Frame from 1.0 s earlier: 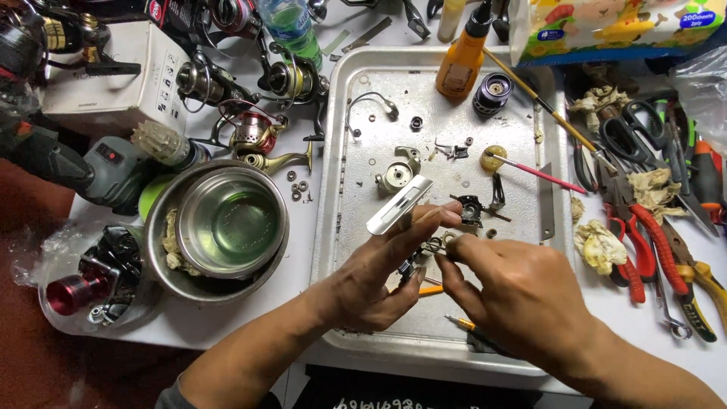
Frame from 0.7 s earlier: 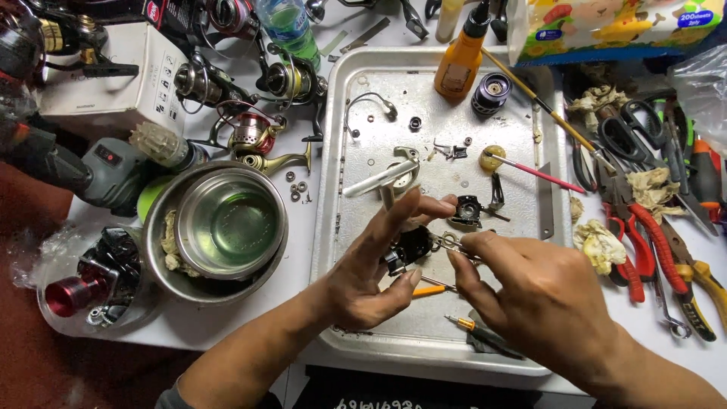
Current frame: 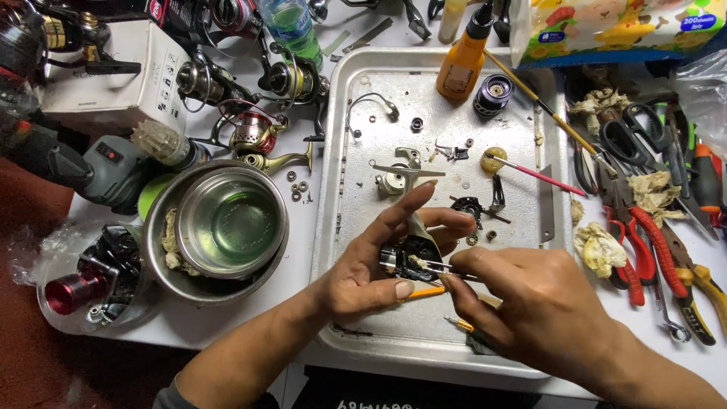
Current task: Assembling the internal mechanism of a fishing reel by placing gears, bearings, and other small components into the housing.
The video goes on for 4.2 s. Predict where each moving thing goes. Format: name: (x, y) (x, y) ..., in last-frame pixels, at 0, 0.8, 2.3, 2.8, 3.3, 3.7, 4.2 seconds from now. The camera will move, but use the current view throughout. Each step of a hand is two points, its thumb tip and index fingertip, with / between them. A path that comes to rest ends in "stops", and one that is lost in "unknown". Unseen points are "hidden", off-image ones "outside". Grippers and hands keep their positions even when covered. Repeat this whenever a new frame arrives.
metal tweezers with tissue wad: (445, 269) (447, 272) (446, 259) (444, 253) (445, 253) (450, 251) (446, 269)
left hand: (408, 287)/(429, 190) (419, 292)/(443, 210) (409, 282)/(457, 209) (414, 278)/(427, 201) (408, 276)/(424, 202) (400, 284)/(421, 187) (387, 285)/(427, 187)
right hand: (445, 285)/(454, 275) (443, 284)/(453, 293) (443, 273)/(453, 261) (456, 263)/(460, 280) (458, 257)/(470, 287) (467, 255)/(477, 283) (458, 282)/(468, 294)

